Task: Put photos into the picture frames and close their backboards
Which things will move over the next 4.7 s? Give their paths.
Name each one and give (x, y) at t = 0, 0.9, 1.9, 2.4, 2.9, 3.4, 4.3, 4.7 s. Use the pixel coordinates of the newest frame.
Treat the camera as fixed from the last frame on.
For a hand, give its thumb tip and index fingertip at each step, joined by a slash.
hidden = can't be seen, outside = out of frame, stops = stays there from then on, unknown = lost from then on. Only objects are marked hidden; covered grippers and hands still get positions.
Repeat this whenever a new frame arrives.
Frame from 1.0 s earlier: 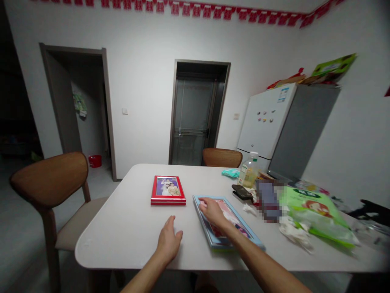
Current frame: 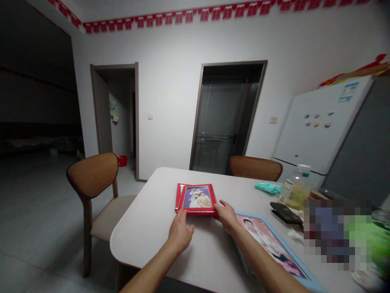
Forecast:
larger red picture frame: (199, 199) (197, 249) (200, 252) (196, 252) (197, 252) (197, 253) (203, 259) (199, 254)
larger brown backboard: hidden (199, 249) (200, 254) (194, 253) (196, 252) (196, 253) (182, 241) (148, 237)
purple wedding photo with cream backing card: (198, 198) hidden hidden hidden hidden hidden (199, 250) (199, 250)
left hand: (192, 226)/(188, 208) (185, 245)/(186, 231) (175, 256)/(174, 234) (174, 257)/(173, 235) (173, 256)/(172, 236) (173, 258)/(173, 236) (165, 229)/(167, 234) (138, 228)/(137, 230)
right hand: (214, 203)/(218, 197) (196, 266)/(190, 247) (206, 235)/(202, 231) (189, 222)/(188, 222) (183, 237)/(180, 236) (197, 267)/(191, 260) (197, 233)/(195, 222) (217, 244)/(213, 232)

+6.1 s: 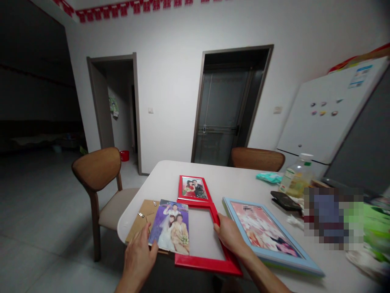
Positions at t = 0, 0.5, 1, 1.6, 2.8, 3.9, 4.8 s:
larger brown backboard: (144, 222) (144, 222) (144, 222) (144, 222) (150, 226) (149, 226) (204, 233)
purple wedding photo with cream backing card: (171, 226) (173, 227) (174, 202) (209, 229) (201, 231) (202, 232) hidden
left hand: (152, 240)/(151, 224) (165, 255)/(171, 231) (169, 222)/(171, 207) (189, 243)/(186, 222) (150, 250)/(147, 225) (137, 248)/(140, 227) (198, 257)/(199, 244)
right hand: (217, 222)/(215, 219) (200, 221)/(197, 212) (186, 207)/(187, 198) (221, 222)/(212, 209) (180, 223)/(177, 211) (157, 239)/(156, 230) (223, 253)/(212, 237)

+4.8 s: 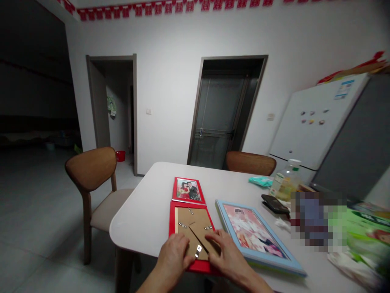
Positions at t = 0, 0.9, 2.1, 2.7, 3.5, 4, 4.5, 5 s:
larger red picture frame: (193, 234) (194, 233) (192, 232) (192, 234) (192, 235) (204, 213) (256, 226) (250, 224)
purple wedding photo with cream backing card: hidden hidden hidden hidden hidden (208, 212) (255, 223) (248, 223)
left hand: (189, 257)/(191, 245) (191, 272)/(188, 247) (190, 273)/(188, 243) (190, 275)/(186, 242) (191, 282)/(193, 251) (211, 229)/(207, 228) (241, 238)/(238, 233) (221, 244)/(217, 229)
right hand: (213, 254)/(204, 238) (207, 232)/(202, 230) (185, 233)/(180, 230) (184, 217)/(181, 215) (196, 203)/(194, 207) (207, 227)/(196, 227) (272, 222)/(266, 216) (252, 211)/(248, 204)

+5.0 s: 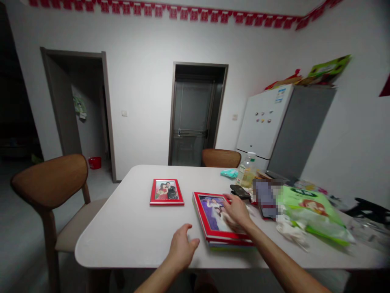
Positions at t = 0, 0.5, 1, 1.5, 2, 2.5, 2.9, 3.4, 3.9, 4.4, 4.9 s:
smaller red picture frame: (166, 191) (166, 193) (166, 232) (155, 220) (158, 228) stops
smaller brown backboard: hidden hidden hidden (149, 218) (149, 227) stops
red-dress couple photo with white backing paper: (166, 190) (166, 191) (165, 229) hidden hidden hidden hidden hidden hidden hidden hidden
left hand: (195, 239)/(192, 225) (162, 230)/(161, 218) (174, 273)/(176, 244) (143, 230)/(134, 211) (142, 257)/(137, 237) (149, 263)/(145, 237) (148, 268)/(145, 253) (144, 271)/(146, 253) (144, 273)/(144, 256) (145, 272)/(144, 257) (144, 272)/(145, 253)
right hand: (220, 202)/(218, 197) (168, 209)/(165, 204) (182, 227)/(176, 221) (162, 225)/(161, 215) (164, 240)/(160, 229) (159, 249)/(152, 245) (168, 227)/(164, 222) (172, 219)/(169, 222) (146, 221)/(147, 224) (157, 211)/(157, 211) (160, 239)/(160, 228)

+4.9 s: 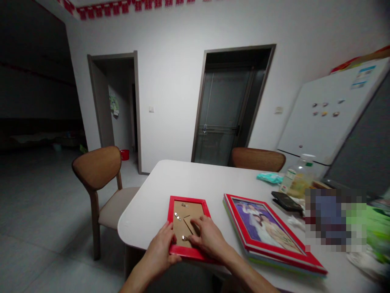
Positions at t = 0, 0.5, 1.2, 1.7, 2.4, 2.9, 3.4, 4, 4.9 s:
smaller red picture frame: (192, 226) (198, 234) (193, 229) (196, 224) (196, 231) stops
smaller brown backboard: (190, 225) (188, 216) (152, 220) (145, 222) stops
red-dress couple photo with white backing paper: hidden (199, 247) (199, 247) (193, 216) (165, 220) (171, 225) (171, 225) (166, 202) (198, 226)
left hand: (178, 262)/(179, 245) (176, 224)/(173, 211) (140, 217)/(138, 211) (204, 249)/(194, 219) (156, 227)/(155, 223) (151, 232)/(147, 221) (162, 252)/(165, 227) (160, 219)/(162, 209) (186, 250)/(188, 230)
right hand: (193, 235)/(192, 224) (191, 221)/(187, 210) (212, 227)/(209, 214) (212, 215)/(216, 202) (216, 227)/(213, 213) (215, 229)/(212, 218) (185, 224)/(183, 213) (180, 207)/(179, 197) (211, 220)/(205, 209)

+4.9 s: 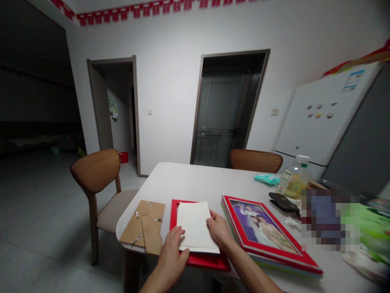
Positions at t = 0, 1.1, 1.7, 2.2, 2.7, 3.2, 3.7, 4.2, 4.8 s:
smaller red picture frame: (197, 233) (192, 232) stops
smaller brown backboard: (144, 225) (144, 225) (144, 225) (143, 224) (144, 219) (190, 227) (191, 225) (197, 226) (191, 228)
left hand: (184, 251)/(186, 232) (173, 252)/(177, 233) (134, 252)/(135, 230) (131, 248)/(135, 239) (134, 245)/(136, 229) (185, 251)/(185, 234) (190, 260)/(189, 242) (187, 257)/(188, 237) (188, 261)/(186, 237)
right hand: (209, 222)/(203, 210) (200, 228)/(198, 220) (179, 221)/(181, 223) (166, 218)/(166, 209) (154, 238)/(154, 216) (208, 242)/(201, 232) (198, 247)/(191, 239) (197, 241)/(193, 239) (204, 227)/(199, 228)

